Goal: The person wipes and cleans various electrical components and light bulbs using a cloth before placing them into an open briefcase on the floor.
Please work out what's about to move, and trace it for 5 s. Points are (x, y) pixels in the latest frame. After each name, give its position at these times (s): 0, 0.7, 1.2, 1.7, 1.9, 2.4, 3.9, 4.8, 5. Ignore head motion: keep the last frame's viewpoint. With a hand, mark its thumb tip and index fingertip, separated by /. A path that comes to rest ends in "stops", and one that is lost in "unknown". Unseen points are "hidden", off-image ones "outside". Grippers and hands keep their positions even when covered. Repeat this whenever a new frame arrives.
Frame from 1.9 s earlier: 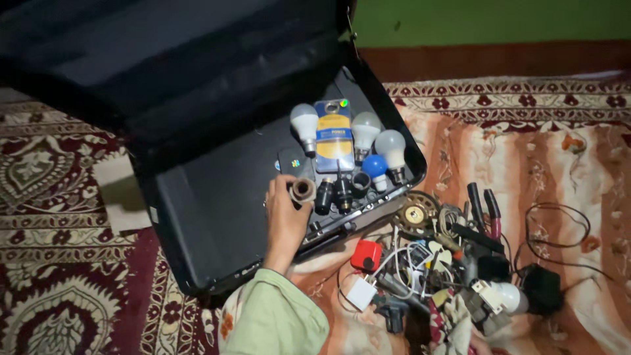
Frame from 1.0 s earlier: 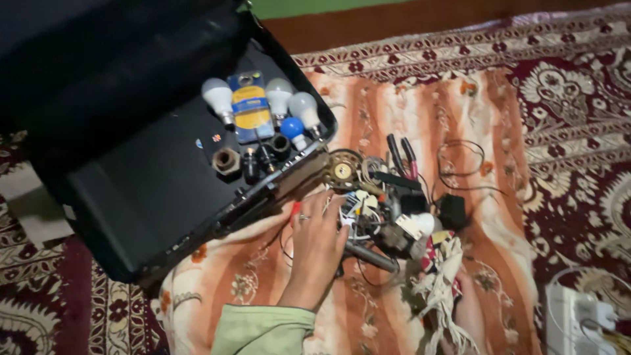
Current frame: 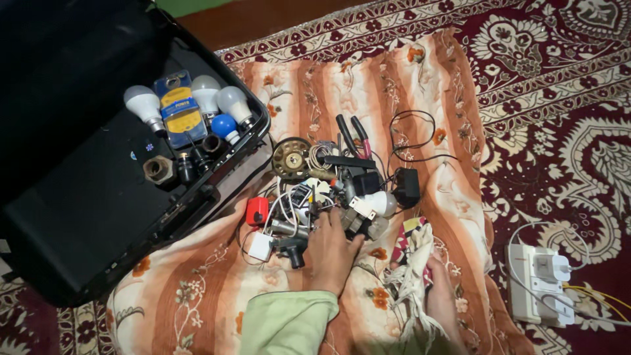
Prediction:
tarnished hexagonal metal pipe fitting: (352, 221) (335, 239) (325, 264) (303, 261) hidden hidden (280, 273) stops
floral patterned cleaning cloth: (414, 261) (390, 256) (374, 256) (352, 250) (298, 267) (300, 268) (308, 247) (332, 255) (283, 277)
left hand: (361, 238)/(337, 211) (345, 249)/(333, 223) (321, 269)/(328, 246) (292, 252)/(301, 235) (284, 256)/(305, 237) (281, 266)/(281, 234) (254, 266)/(286, 250) (260, 273)/(275, 249) (277, 274)/(278, 247)
right hand: (430, 257)/(415, 243) (401, 250)/(398, 231) (379, 228)/(368, 226) (352, 242)/(362, 214) (295, 296)/(287, 268) (297, 287)/(291, 257) (325, 265)/(327, 222) (316, 269)/(336, 238) (276, 310)/(279, 271)

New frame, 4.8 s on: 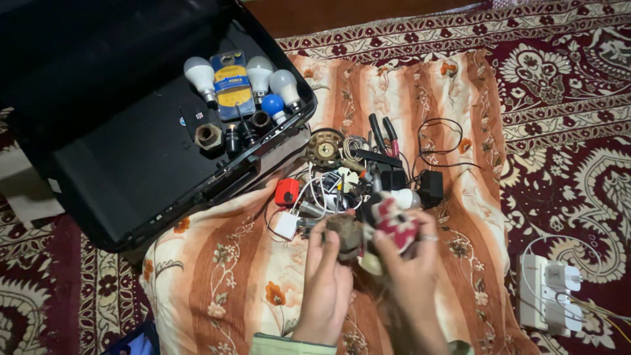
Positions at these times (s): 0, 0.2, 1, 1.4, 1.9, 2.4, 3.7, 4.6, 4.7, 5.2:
tarnished hexagonal metal pipe fitting: (344, 236) (343, 234) (339, 226) (349, 224) (363, 229) (351, 220) (337, 222) (352, 229) (351, 227) (343, 226)
floral patterned cleaning cloth: (388, 227) (351, 237) (357, 234) (377, 227) (384, 229) (377, 225) (359, 228) (378, 229) (379, 227) (370, 227)
left hand: (328, 231)/(338, 214) (339, 236)/(337, 215) (336, 231)/(341, 216) (352, 236)/(348, 212) (353, 233)/(349, 213) (351, 232)/(356, 210) (339, 230)/(349, 212) (330, 229)/(350, 213) (330, 228)/(351, 215) (333, 227)/(354, 218)
right hand: (374, 237)/(392, 213) (340, 266)/(350, 229) (352, 252)/(358, 221) (380, 221)/(376, 204) (395, 223)/(380, 208) (376, 231)/(381, 206) (351, 239)/(359, 214) (384, 218)/(371, 204) (383, 217)/(371, 203) (370, 226)/(368, 207)

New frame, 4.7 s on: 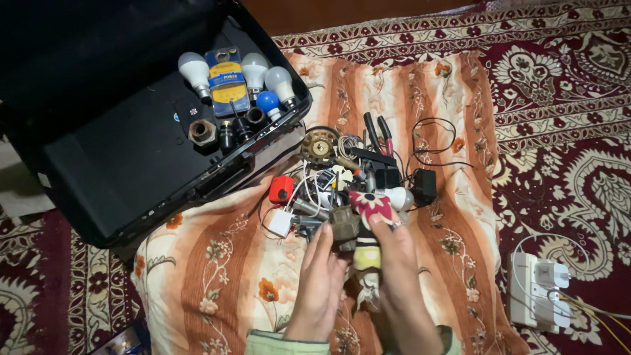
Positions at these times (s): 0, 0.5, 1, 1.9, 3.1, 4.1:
tarnished hexagonal metal pipe fitting: (344, 227) (336, 226) (340, 227) (349, 236) (336, 225) (330, 226)
floral patterned cleaning cloth: (372, 227) (363, 227) (385, 239) (396, 245) (372, 261) (363, 261)
left hand: (323, 227)/(344, 215) (326, 227)/(347, 217) (341, 229)/(339, 203) (361, 254)/(352, 215) (342, 235)/(328, 206) (333, 237)/(321, 205)
right hand: (376, 216)/(365, 202) (363, 225)/(361, 207) (382, 252)/(384, 227) (397, 238)/(392, 220) (374, 248)/(365, 231) (362, 264)/(358, 243)

